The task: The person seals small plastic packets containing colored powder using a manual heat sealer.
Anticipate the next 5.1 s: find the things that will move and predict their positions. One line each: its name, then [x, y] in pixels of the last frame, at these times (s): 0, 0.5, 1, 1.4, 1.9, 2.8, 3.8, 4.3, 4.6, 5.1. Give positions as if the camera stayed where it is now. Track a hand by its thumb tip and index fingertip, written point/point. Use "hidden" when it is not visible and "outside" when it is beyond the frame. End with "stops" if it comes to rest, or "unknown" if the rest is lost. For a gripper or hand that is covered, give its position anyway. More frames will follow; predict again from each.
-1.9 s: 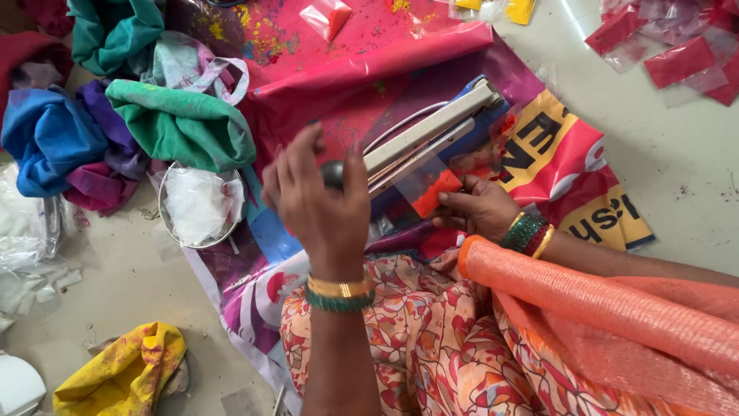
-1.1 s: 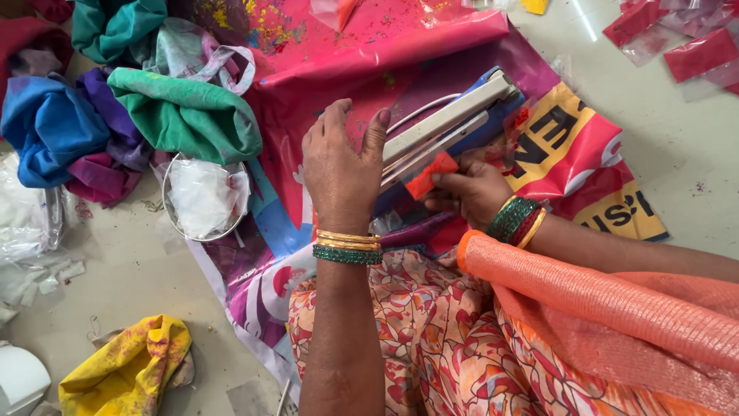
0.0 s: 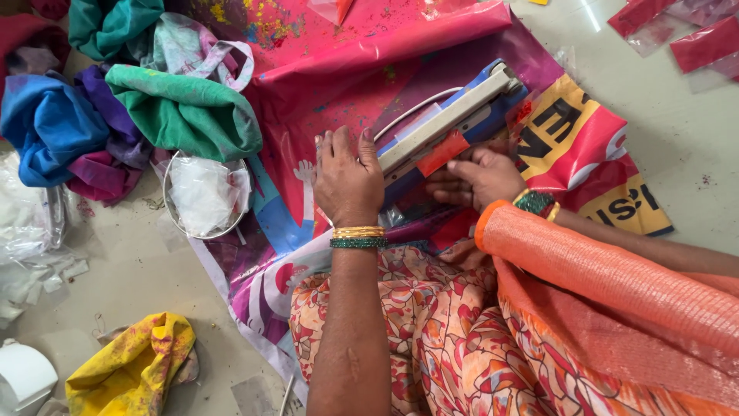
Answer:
clear packet of orange powder: [441, 153] [441, 153] [441, 153] [440, 159] [438, 161] [485, 222] hidden hidden hidden hidden
clear packet of orange powder: hidden hidden hidden hidden hidden [483, 171] [483, 171] [483, 171] [463, 182] [467, 190]
left hand: [367, 130]/[341, 128] [379, 134]/[343, 128] [392, 137]/[344, 120] [389, 241]/[360, 231] [418, 198]/[417, 188] [469, 218]/[467, 213] [438, 198]/[437, 195] [444, 197]/[436, 190] [451, 202]/[435, 187] [453, 211]/[450, 195]
right hand: [453, 163]/[443, 160] [467, 184]/[459, 185] [457, 177]/[450, 178] [442, 162]/[439, 171] [441, 164]/[431, 163] [505, 217]/[499, 215] [511, 177]/[528, 155] [486, 176]/[505, 157] [477, 173]/[492, 149] [452, 212]/[433, 202]

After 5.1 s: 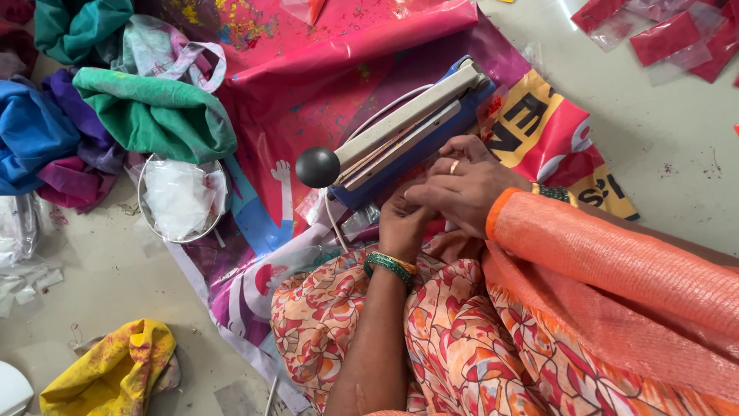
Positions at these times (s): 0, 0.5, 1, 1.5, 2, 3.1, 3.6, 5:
clear packet of orange powder: [445, 177] [450, 185] [442, 183] [454, 211] [464, 215] [447, 195] [440, 200] [432, 183]
left hand: [435, 202]/[431, 186] [426, 194]/[421, 185] [416, 190]/[409, 183] [458, 222]/[457, 200] [462, 221]/[468, 203] [432, 195]/[437, 187] [427, 193]/[427, 191] [389, 202]/[372, 194]
right hand: [433, 201]/[413, 191] [479, 168]/[461, 154] [468, 187]/[468, 172] [483, 201]/[486, 198] [484, 204]/[488, 195] [477, 188]/[473, 181] [462, 212]/[462, 203] [452, 188]/[445, 181]

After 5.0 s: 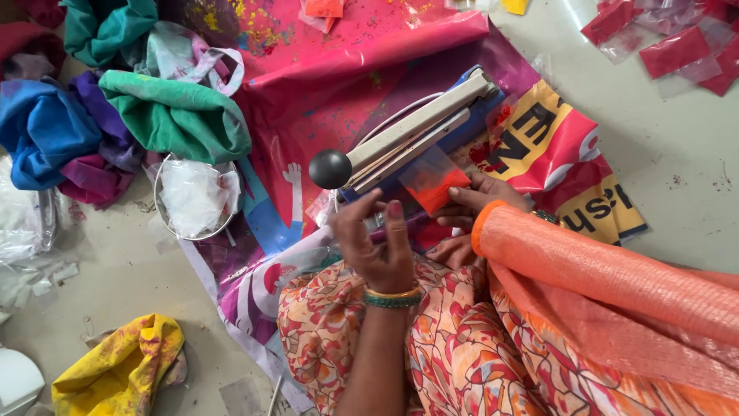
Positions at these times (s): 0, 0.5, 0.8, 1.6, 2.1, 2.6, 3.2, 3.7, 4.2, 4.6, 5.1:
clear packet of orange powder: [435, 184] [415, 163] [418, 153] [432, 198] [442, 199] [444, 200] [447, 201] [446, 202] [441, 191] [433, 191] [435, 195]
left hand: [392, 202]/[376, 194] [368, 113]/[319, 94] [362, 117]/[323, 107] [423, 244]/[364, 195] [431, 241]/[374, 179] [424, 213]/[421, 203] [431, 210]/[422, 203] [430, 210]/[422, 209] [420, 214]/[428, 207] [418, 213]/[421, 208] [418, 211]/[423, 202]
right hand: [456, 190]/[449, 183] [429, 162]/[420, 164] [429, 151]/[420, 149] [455, 206]/[442, 192] [459, 200]/[440, 184] [467, 193]/[444, 186] [470, 194]/[445, 189] [460, 196]/[439, 178] [456, 208]/[449, 170] [453, 213]/[444, 168] [465, 214]/[452, 198]

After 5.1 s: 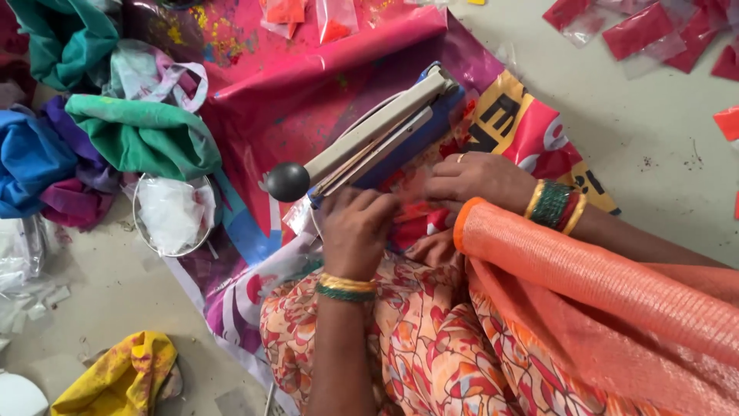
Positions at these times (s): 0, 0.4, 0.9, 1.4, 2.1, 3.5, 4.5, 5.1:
blue and cream heat sealer with black knob: [375, 135] [375, 135] [375, 135] [375, 135] [373, 125] [388, 122] [389, 128] [389, 128]
clear packet of orange powder: [411, 194] [413, 190] [415, 187] [409, 196] [383, 167] [391, 148] stops
left hand: [395, 212]/[400, 202] [408, 205]/[397, 197] [395, 195]/[376, 170] [386, 200]/[361, 175] [318, 111]/[294, 118] [318, 140]/[307, 133] [363, 196]/[322, 197] [376, 165]/[376, 166]
right hand: [444, 212]/[429, 196] [447, 199]/[436, 184] [431, 211]/[420, 192] [432, 204]/[421, 194] [395, 170]/[390, 162] [415, 179]/[409, 183] [447, 261]/[442, 264] [452, 265]/[454, 267]

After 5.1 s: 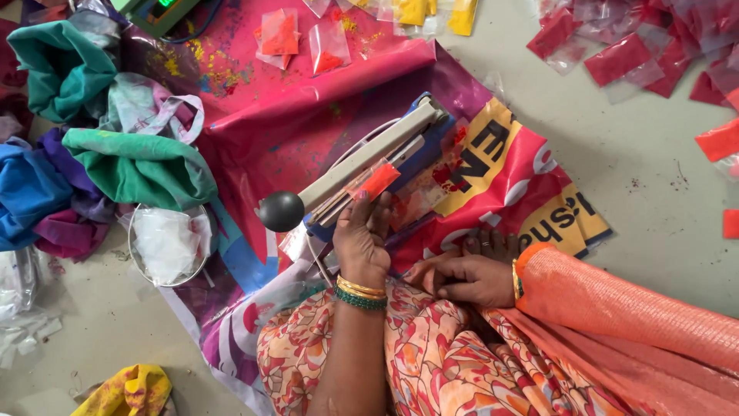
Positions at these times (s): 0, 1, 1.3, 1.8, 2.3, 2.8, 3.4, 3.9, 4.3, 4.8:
clear packet of orange powder: [376, 181] [431, 206] [440, 224] [466, 233] outside hidden hidden hidden hidden hidden
clear packet of orange powder: [411, 203] [411, 203] [411, 203] [411, 203] [411, 203] [411, 203] [426, 220] [422, 221] [426, 213] [410, 206]
left hand: [361, 195]/[362, 196] [415, 223]/[414, 217] [436, 222]/[436, 216] [437, 220]/[440, 221] [420, 199]/[417, 192] [423, 211]/[423, 200] [438, 228]/[437, 195] [421, 209]/[430, 203] [415, 202]/[420, 203] [388, 197]/[398, 195]
right hand: [437, 294]/[439, 297] [457, 234]/[445, 220] [461, 215]/[458, 213] [495, 222]/[490, 218] [498, 227]/[503, 214] [453, 171]/[451, 143] [468, 204]/[449, 197] [459, 220]/[445, 208] [466, 220]/[463, 210] [450, 239]/[438, 215]

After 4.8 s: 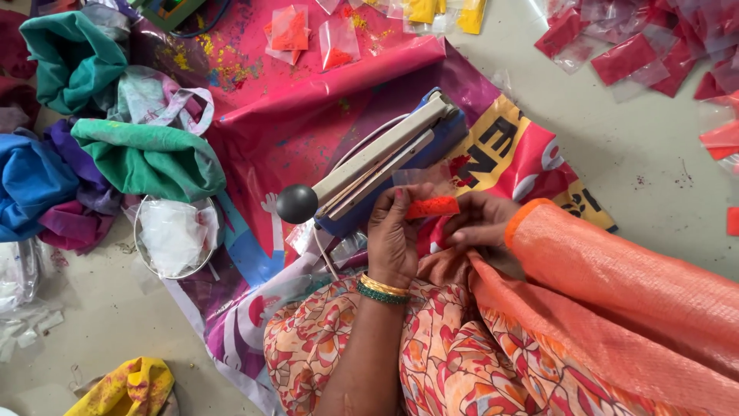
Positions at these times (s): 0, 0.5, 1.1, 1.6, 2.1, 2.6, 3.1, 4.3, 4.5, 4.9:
clear packet of orange powder: [428, 199] [428, 205] [399, 205] [392, 182] [394, 173] [394, 171] [395, 178] stops
left hand: [399, 192]/[409, 190] [400, 204]/[406, 198] [272, 229]/[262, 226] [336, 147]/[298, 139] [338, 152]/[297, 146] [331, 158]/[302, 156] [324, 164]/[310, 161] [388, 200]/[393, 202] [376, 195]/[382, 198] [381, 191]/[382, 189]
right hand: [459, 235]/[448, 212] [438, 214]/[429, 204] [412, 209]/[404, 204] [402, 179]/[395, 176] [401, 168]/[395, 165] [402, 167]/[399, 167] [452, 296]/[454, 292] [463, 290]/[453, 292] [463, 288]/[449, 292] [452, 290]/[441, 293]

